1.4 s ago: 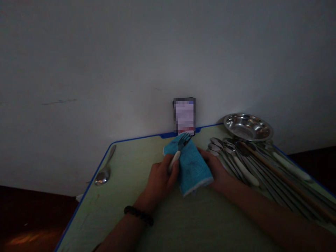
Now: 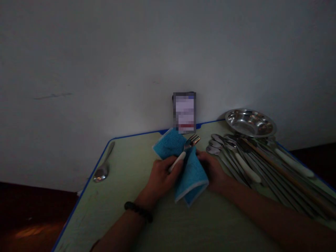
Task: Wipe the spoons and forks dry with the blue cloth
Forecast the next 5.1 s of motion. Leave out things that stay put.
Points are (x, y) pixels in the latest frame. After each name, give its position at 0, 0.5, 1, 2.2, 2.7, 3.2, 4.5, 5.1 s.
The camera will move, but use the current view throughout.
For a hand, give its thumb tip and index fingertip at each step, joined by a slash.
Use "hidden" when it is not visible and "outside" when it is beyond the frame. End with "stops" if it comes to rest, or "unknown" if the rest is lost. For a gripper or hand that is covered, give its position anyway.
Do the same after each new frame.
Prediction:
blue cloth: (186, 166) (187, 167) (188, 166) (188, 169) (190, 169) (192, 168) (190, 165) (195, 162)
white-handled fork: (183, 154) (179, 150) (179, 151) (181, 153) (184, 159) (186, 159) (183, 163) (189, 165)
left hand: (182, 162)/(179, 174) (178, 158)/(176, 170) (179, 160)/(172, 173) (180, 161)/(176, 173) (186, 168)/(182, 178) (186, 167)/(181, 180) (181, 167)/(177, 181) (190, 170)/(188, 188)

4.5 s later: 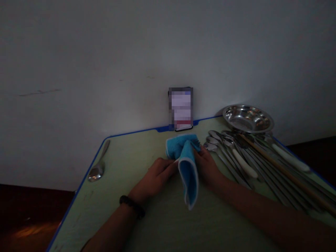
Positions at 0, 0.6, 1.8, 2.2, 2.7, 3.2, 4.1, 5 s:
blue cloth: (186, 162) (192, 159) (181, 158) (177, 163) (177, 162) (178, 159) (183, 151) (174, 157)
white-handled fork: (179, 160) (186, 162) (179, 175) (176, 179) (172, 186) (167, 166) (167, 161) (171, 163)
left hand: (177, 164)/(173, 179) (186, 167)/(185, 185) (182, 181)/(183, 198) (178, 177)/(179, 198) (175, 176)/(174, 196) (176, 173)/(177, 180) (172, 175)/(176, 171) (171, 172)/(178, 180)
right hand: (189, 146)/(184, 146) (194, 142)/(191, 149) (187, 140)/(181, 146) (181, 146)/(180, 152) (181, 150)/(179, 150) (187, 139)/(174, 144) (189, 143)/(186, 139) (189, 141)/(176, 148)

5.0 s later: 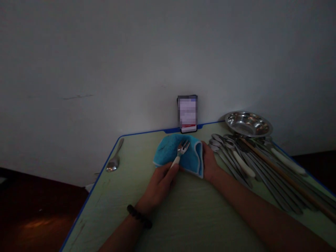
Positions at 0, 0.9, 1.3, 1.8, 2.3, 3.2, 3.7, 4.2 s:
blue cloth: (180, 154) (176, 155) (174, 154) (174, 155) (174, 155) (174, 156) (173, 155) (177, 152)
right hand: (193, 141)/(182, 146) (186, 145)/(182, 152) (181, 152)/(180, 150) (179, 156)/(181, 151) (182, 147)/(180, 150) (188, 143)/(186, 154) (185, 144)/(182, 149) (192, 139)/(180, 142)

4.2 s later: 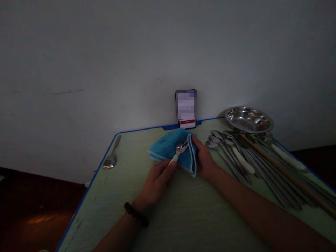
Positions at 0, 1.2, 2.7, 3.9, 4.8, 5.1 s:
left hand: (175, 162)/(180, 170) (174, 160)/(178, 168) (178, 164)/(179, 175) (175, 163)/(178, 173) (175, 163)/(177, 176) (172, 161)/(174, 175)
right hand: (191, 134)/(179, 138) (187, 138)/(178, 138) (185, 138)/(181, 144) (179, 150)/(178, 148) (181, 143)/(178, 150) (180, 145)/(176, 148)

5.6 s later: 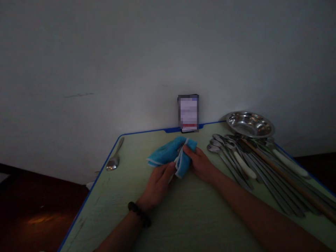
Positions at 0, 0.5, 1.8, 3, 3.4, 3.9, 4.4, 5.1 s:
blue cloth: (174, 153) (176, 155) (196, 112) (196, 125) (199, 107) (189, 104) (191, 124) (193, 115)
white-handled fork: (176, 162) (177, 164) (185, 115) (178, 122) (181, 122) (175, 127) (175, 127) (181, 126)
left hand: (175, 166)/(176, 177) (178, 166)/(177, 179) (172, 136)/(175, 117) (175, 130)/(173, 131) (168, 128)/(171, 143) (169, 133)/(167, 148) (175, 130)/(165, 146) (177, 123)/(173, 142)
right hand: (185, 146)/(183, 153) (185, 145)/(182, 154) (201, 101)/(199, 103) (195, 110)/(193, 119) (207, 95)/(202, 101) (192, 112)/(183, 97) (183, 117)/(185, 110) (195, 105)/(192, 110)

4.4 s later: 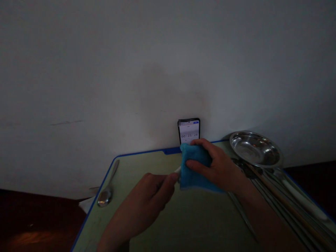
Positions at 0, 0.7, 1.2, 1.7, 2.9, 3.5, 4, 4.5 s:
blue cloth: (197, 169) (199, 156) (201, 159) hidden (203, 143) (186, 151) (185, 171) (184, 184)
white-handled fork: (178, 172) (185, 172) (187, 175) (180, 170) (183, 155) (181, 159) (179, 151) (172, 160)
left hand: (178, 178)/(167, 202) (181, 168)/(176, 195) (181, 175)/(174, 202) (171, 171)/(168, 193) (170, 169)/(170, 154) (179, 175)/(183, 153) (162, 168)/(159, 174) (170, 164)/(167, 168)
right hand: (188, 162)/(189, 145) (202, 145)/(197, 146) (205, 141)/(198, 151) unknown

